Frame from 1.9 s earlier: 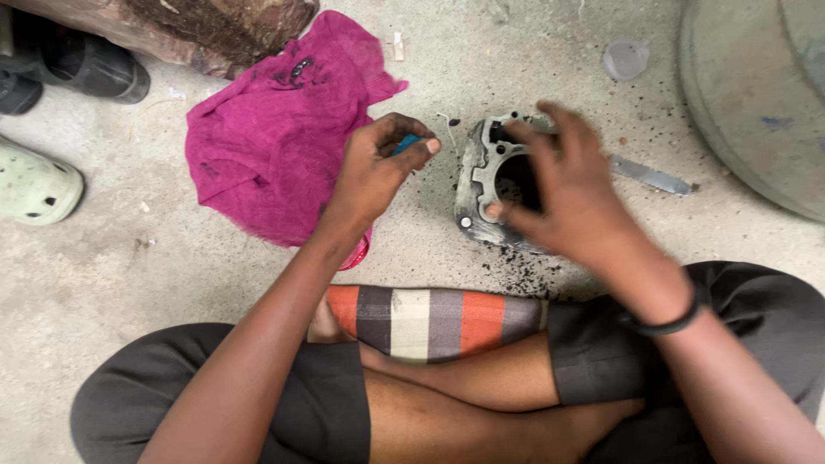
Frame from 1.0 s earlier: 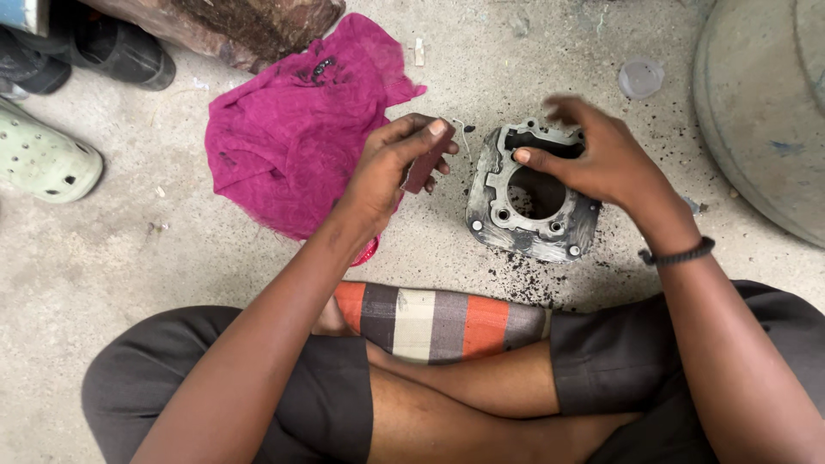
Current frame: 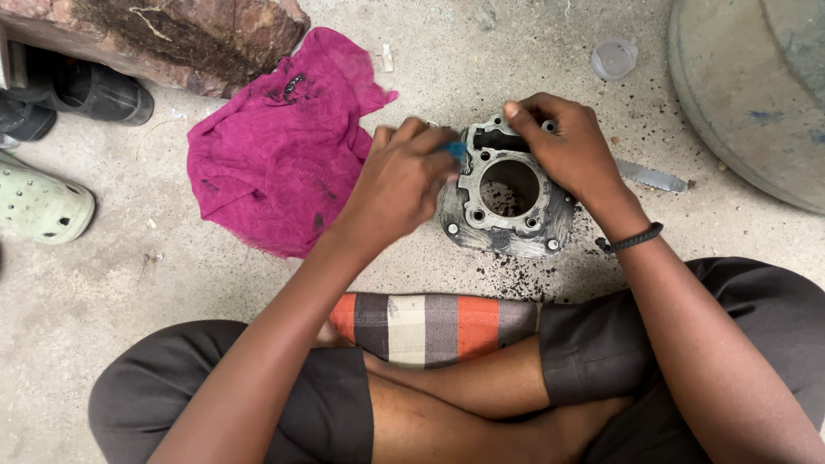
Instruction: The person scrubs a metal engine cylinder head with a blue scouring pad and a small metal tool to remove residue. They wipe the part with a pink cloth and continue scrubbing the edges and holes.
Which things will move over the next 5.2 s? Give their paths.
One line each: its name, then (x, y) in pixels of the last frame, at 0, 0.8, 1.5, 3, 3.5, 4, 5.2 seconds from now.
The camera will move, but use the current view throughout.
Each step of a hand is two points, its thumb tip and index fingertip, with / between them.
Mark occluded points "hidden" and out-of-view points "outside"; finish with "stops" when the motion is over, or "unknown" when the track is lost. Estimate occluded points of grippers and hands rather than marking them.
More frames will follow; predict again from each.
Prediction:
blue abrasive pad: (454, 151) (341, 126) (417, 155) (429, 161) (422, 155) (432, 184) (431, 173)
left hand: (441, 174)/(454, 177) (372, 125)/(354, 113) (388, 112)/(418, 123) (434, 143)/(435, 140) (432, 136)/(424, 128) (454, 186)/(444, 169) (439, 174)/(430, 164)
right hand: (504, 108)/(514, 116) (484, 137)/(498, 140) (439, 154)/(440, 133) (442, 153)/(443, 120) (449, 141)/(444, 129) (478, 149)/(498, 129) (477, 151)/(493, 139)

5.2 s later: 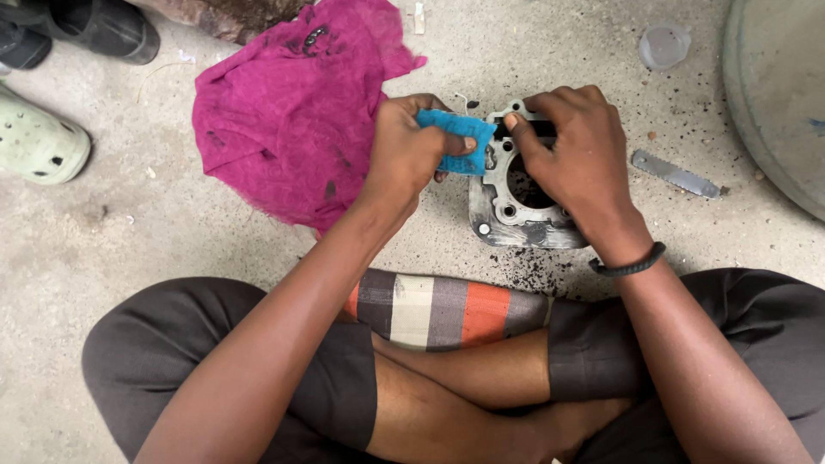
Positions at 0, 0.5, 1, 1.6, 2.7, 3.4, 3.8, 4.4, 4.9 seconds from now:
blue abrasive pad: (458, 140) (454, 131) (449, 121) (452, 113) (450, 141) (383, 105) (445, 104) (450, 133) (454, 110)
left hand: (466, 143)/(458, 130) (467, 130)/(456, 119) (461, 118)/(450, 108) (465, 112)/(450, 94) (456, 141)/(447, 130) (393, 100)/(380, 90) (465, 98)/(446, 97) (472, 123)/(456, 119) (467, 100)/(454, 101)

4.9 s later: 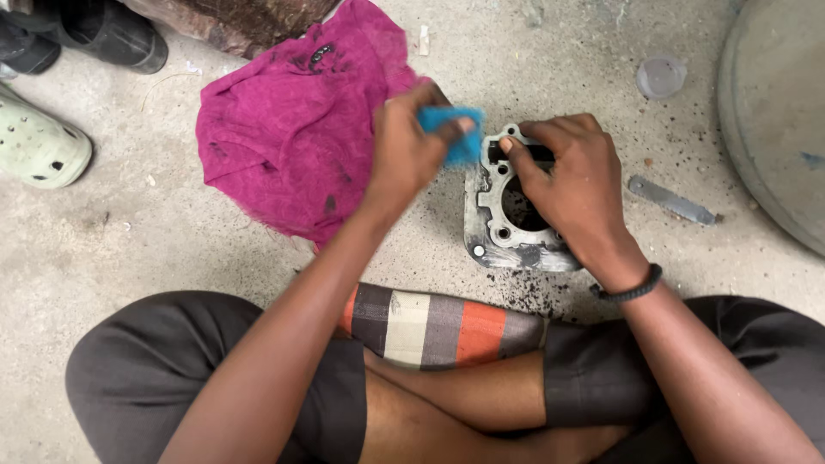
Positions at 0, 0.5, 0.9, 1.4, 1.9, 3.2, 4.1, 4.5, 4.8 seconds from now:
blue abrasive pad: (454, 133) (451, 176) (444, 172) (448, 150) (442, 171) (444, 182) (454, 182) (457, 161) (457, 152)
left hand: (467, 124)/(454, 125) (471, 165)/(445, 161) (467, 162)/(445, 164) (468, 139)/(449, 139) (465, 159)/(440, 161) (462, 170)/(434, 177) (469, 164)/(445, 169) (469, 144)/(454, 138) (467, 134)/(453, 126)

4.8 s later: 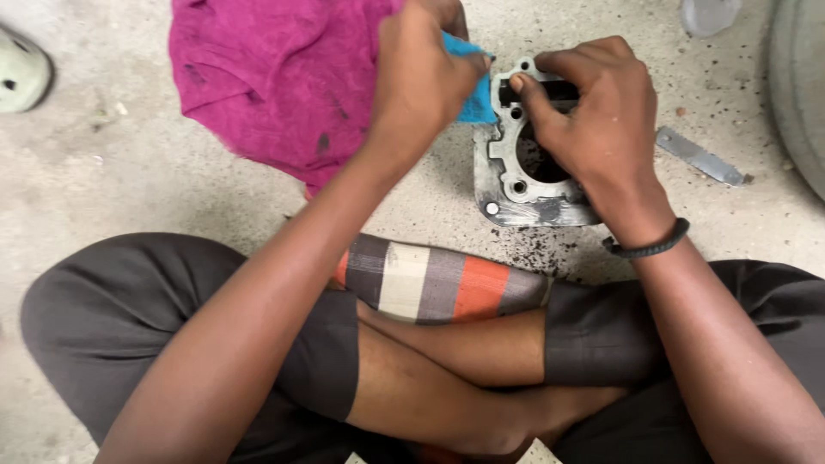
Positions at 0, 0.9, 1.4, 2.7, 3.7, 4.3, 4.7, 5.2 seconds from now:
blue abrasive pad: (469, 79) (467, 86) (461, 101) (472, 110) (455, 102) (459, 87) (462, 86) (429, 93)
metal engine cylinder head: (536, 147) (537, 141) (539, 139) (543, 138) (543, 142) (538, 143) (541, 140) (551, 138)
left hand: (483, 56)/(467, 46) (484, 57)/(460, 60) (482, 81)/(481, 61) (485, 88)/(462, 90) (478, 84)/(451, 83) (484, 64)/(454, 60) (489, 63)/(453, 64) (458, 70)/(430, 75)
right hand: (525, 84)/(544, 71) (525, 75)/(545, 63) (525, 72)/(549, 61) (530, 70)/(555, 59) (532, 71)/(548, 52) (532, 75)/(543, 57) (534, 72)/(547, 54) (537, 68)/(554, 50)

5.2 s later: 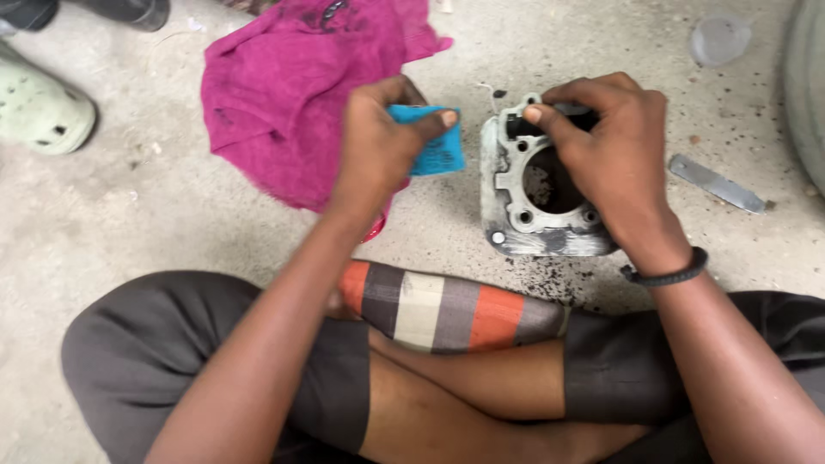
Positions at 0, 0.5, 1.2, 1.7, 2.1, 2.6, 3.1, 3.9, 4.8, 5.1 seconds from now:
blue abrasive pad: (429, 138) (455, 171) (454, 164) (457, 130) (422, 131) (456, 157) (461, 122) (456, 123) (459, 139) (461, 144)
left hand: (456, 117)/(430, 122) (477, 156)/(453, 150) (474, 146)/(450, 140) (471, 110)/(450, 110) (442, 112)/(420, 114) (479, 145)/(454, 140) (483, 106)/(457, 102) (475, 103)/(451, 106) (470, 134)/(475, 111) (484, 186)/(486, 129)

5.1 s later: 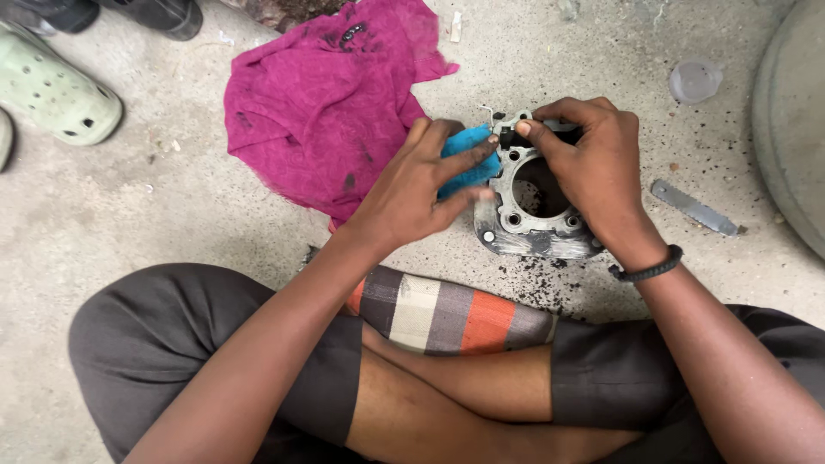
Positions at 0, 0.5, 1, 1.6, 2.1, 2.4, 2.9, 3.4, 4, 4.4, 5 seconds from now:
blue abrasive pad: (468, 157) (471, 163) (462, 157) (458, 171) (454, 148) (456, 141) (456, 140) (455, 149) (454, 137) (449, 158) (455, 138)
left hand: (488, 196)/(491, 145) (477, 191)/(499, 170) (461, 183)/(485, 161) (470, 196)/(483, 174) (451, 175)/(478, 156) (455, 174)/(474, 149) (464, 170)/(473, 149) (458, 183)/(475, 154) (458, 171)/(470, 140) (455, 184)/(469, 155) (456, 174)/(471, 144)
right hand: (523, 129)/(536, 119) (516, 136)/(528, 127) (513, 141)/(525, 128) (511, 142)/(521, 129) (512, 141)/(522, 128) (511, 139)/(523, 127) (512, 137)/(525, 126) (510, 136)/(522, 127) stops

